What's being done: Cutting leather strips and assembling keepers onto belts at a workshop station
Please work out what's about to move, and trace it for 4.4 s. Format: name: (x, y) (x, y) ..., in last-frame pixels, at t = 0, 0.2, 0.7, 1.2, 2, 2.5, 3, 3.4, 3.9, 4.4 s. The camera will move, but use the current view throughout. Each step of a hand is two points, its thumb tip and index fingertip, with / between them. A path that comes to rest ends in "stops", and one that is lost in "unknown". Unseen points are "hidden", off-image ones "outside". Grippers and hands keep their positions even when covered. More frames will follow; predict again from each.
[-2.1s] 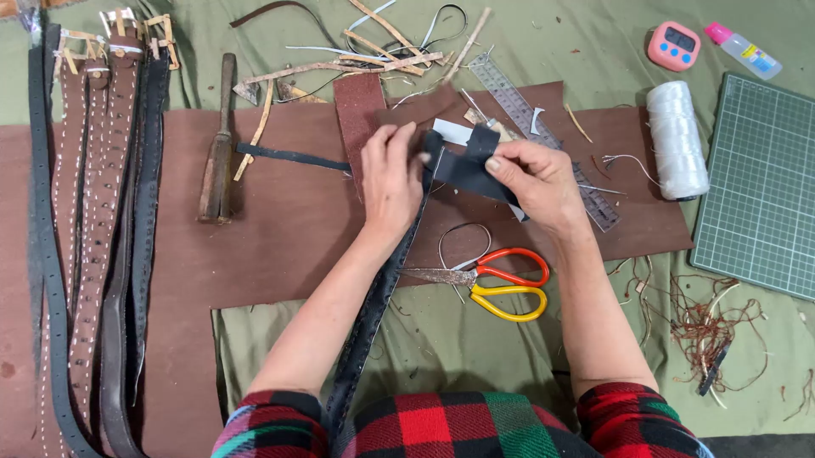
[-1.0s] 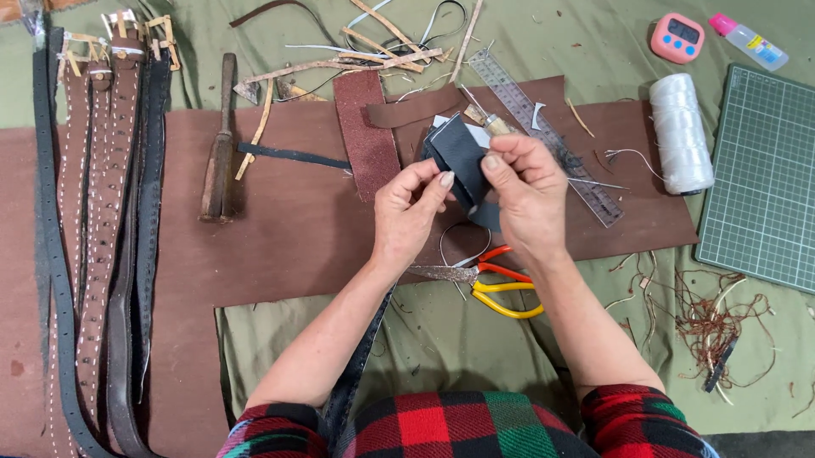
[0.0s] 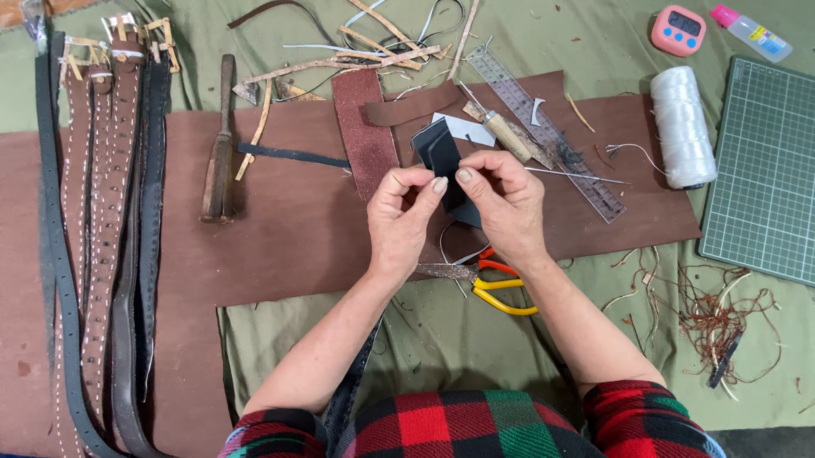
short black leather strip: (444, 165) (445, 167) (454, 184) (458, 185) (463, 184) (467, 187) (454, 182) (451, 175) (437, 169) (437, 165)
black leather strip with pale backing: (436, 142) (434, 146) (449, 162) (453, 164) (460, 169) (462, 170) (450, 164) (452, 176) (444, 190) (444, 189)
left hand: (443, 181)/(432, 172) (441, 178)/(416, 148) (439, 177)/(440, 166) (443, 186)/(441, 174) (447, 192)/(451, 180) (464, 203)/(457, 182) (441, 177)/(438, 166) (443, 172)/(441, 157) (428, 160)/(426, 144) (425, 160)/(425, 148)
right hand: (460, 167)/(464, 160) (464, 167)/(464, 166) (467, 169)/(465, 164) (467, 172)/(470, 173) (469, 168)/(476, 172) (467, 167)/(479, 171) (472, 170)/(466, 173) (457, 177)/(462, 177) (447, 186)/(453, 184) (443, 194)/(447, 193)

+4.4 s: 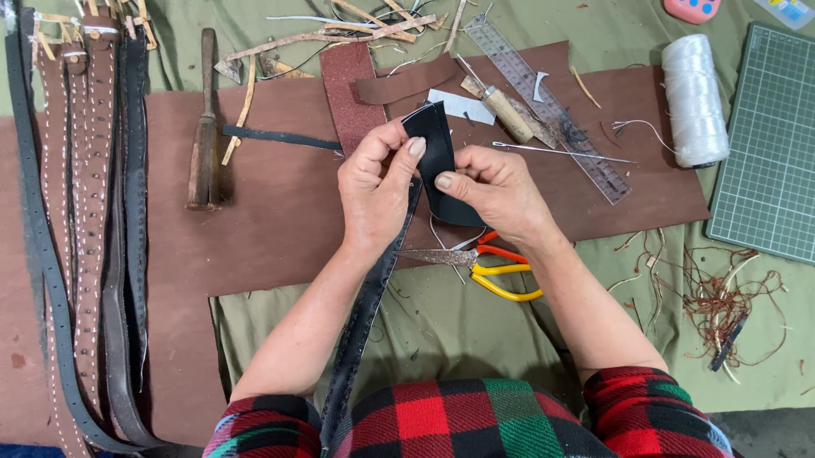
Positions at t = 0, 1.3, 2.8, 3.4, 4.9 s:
scissors with red and yellow handles: (472, 258) (472, 258) (475, 284) (466, 298) (448, 266)
short black leather strip: (432, 146) (403, 167) (369, 187) (369, 204) (378, 219)
black leather strip with pale backing: (439, 172) (426, 179) (414, 167) (409, 184) (407, 200)
left hand: (418, 141)/(417, 128) (440, 191)/(440, 183) (416, 175)/(409, 174) (416, 191)/(410, 191) (423, 204)/(416, 208)
right hand: (439, 177)/(443, 176) (443, 185)/(440, 178) (483, 321)/(457, 285) (465, 349)/(470, 320) (453, 293)/(436, 263)

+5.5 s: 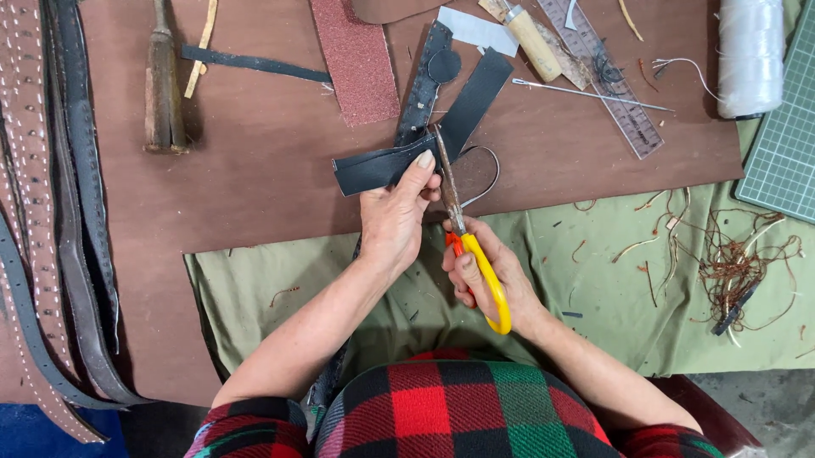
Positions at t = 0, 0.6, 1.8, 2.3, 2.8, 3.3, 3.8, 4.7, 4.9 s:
scissors with red and yellow handles: (460, 229) (461, 228) (490, 228) (476, 83) (473, 100) outside (520, 121) (535, 95) (540, 91)
short black leather strip: (379, 170) (384, 170) (391, 182) (339, 214) (327, 233) (336, 253) (462, 146) (444, 132) (444, 126)
black leather strip with pale backing: (414, 149) (414, 153) (393, 174) (347, 201) (343, 213) (360, 220) (460, 125) (452, 115) (452, 111)
black leather offcut with pale backing: (474, 102) (474, 102) (474, 102) (439, 141) (436, 148) (247, 149) (250, 139) stops
left hand: (435, 156)/(424, 157) (437, 158)/(425, 161) (440, 173)/(432, 173) (390, 203)/(387, 206) (384, 220)/(386, 233) (398, 239)/(388, 237) (486, 178)/(479, 167) (468, 135)/(466, 127) (459, 126)/(456, 119)
right hand: (462, 250)/(445, 227) (454, 256)/(447, 235) (478, 256)/(478, 224) (513, 106)/(478, 69) (505, 128)/(475, 86) (268, 47)/outside (490, 165)/(513, 113) (497, 141)/(514, 98) (502, 137)/(519, 90)

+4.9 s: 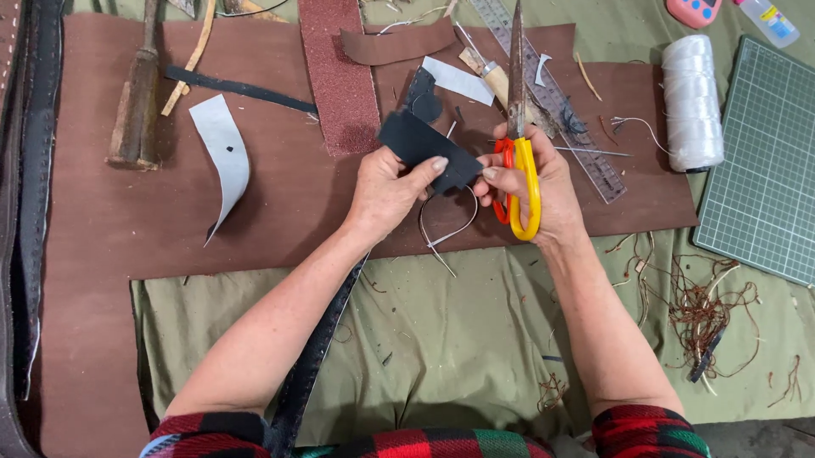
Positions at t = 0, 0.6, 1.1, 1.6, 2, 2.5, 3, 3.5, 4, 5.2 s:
scissors with red and yellow handles: (517, 132) (518, 139) (481, 173) (465, 189) (460, 189) (458, 192) (457, 195) (458, 195) (458, 195) (476, 200)
short black leather strip: (429, 150) (429, 166) (396, 229) stops
black leather strip with pale backing: (433, 148) (451, 156) (429, 189) (397, 156) (395, 158) (394, 160) (393, 164) (395, 165) (394, 165) (406, 165)
left hand: (439, 163)/(437, 157) (455, 168)/(456, 140) (455, 204)/(455, 185) (406, 130)/(407, 120) (406, 130)/(405, 123) (406, 133)/(405, 129) (407, 135)/(404, 132) (407, 136)/(405, 133) (408, 136)/(406, 133) (418, 150)/(415, 136)
right hand: (482, 173)/(497, 131) (477, 173)/(499, 135) (451, 206)/(464, 160) (438, 230)/(472, 168) (434, 236)/(464, 167) (433, 237)/(461, 172) (433, 234)/(459, 172) (435, 230)/(462, 175) (435, 227)/(460, 176) (451, 218)/(466, 178)

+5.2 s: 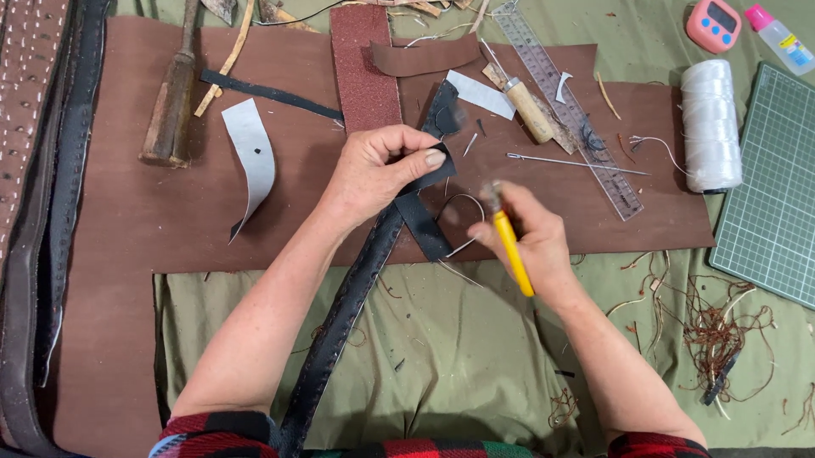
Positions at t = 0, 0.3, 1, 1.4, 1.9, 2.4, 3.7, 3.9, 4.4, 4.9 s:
scissors with red and yellow handles: (497, 210) (526, 179) (572, 159) (560, 171) (479, 222) (480, 220) (479, 223) (478, 223) (478, 222) (499, 221)
black leather strip with pale backing: (430, 172) (448, 187) (489, 182) (448, 176) (404, 155) (406, 161) (404, 165) (404, 166) (405, 165) (413, 161)
left hand: (443, 158)/(441, 145) (461, 188)/(456, 156) (501, 214)/(488, 225) (480, 180)/(480, 176) (446, 148)/(449, 159) (452, 159)/(451, 164) (448, 159)/(447, 159) (447, 159)/(446, 159) (449, 158)/(446, 162) (458, 159)/(454, 156)
right hand: (470, 227)/(487, 187) (497, 198)/(501, 175) (520, 190)/(543, 156) (516, 188)/(536, 158) (442, 258)/(490, 200) (442, 255)/(493, 197) (445, 248)/(484, 201) (447, 246)/(484, 202) (446, 247)/(481, 206) (468, 232)/(487, 200)

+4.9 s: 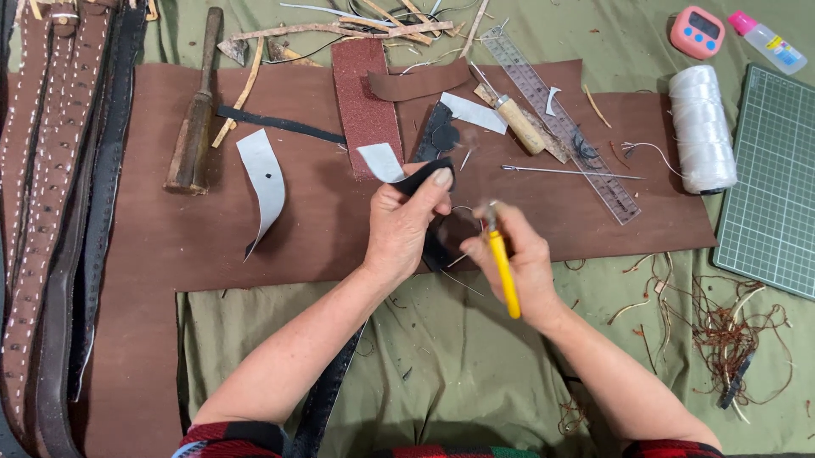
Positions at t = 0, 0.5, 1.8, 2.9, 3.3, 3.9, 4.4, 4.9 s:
scissors with red and yellow handles: (493, 229) (528, 185) (524, 189) (478, 221) stops
black leather strip with pale backing: (407, 177) (458, 204) (481, 203) (448, 197) stops
left hand: (448, 172)/(446, 170) (484, 229)/(474, 198) (489, 234)/(493, 203) (442, 166)/(442, 163) stops
right hand: (464, 240)/(480, 210) (491, 217)/(502, 181) (486, 217)/(505, 184) (468, 247)/(465, 210) (467, 244)/(463, 212) (465, 243)/(461, 215) (465, 242)/(460, 218) (463, 239)/(463, 212)

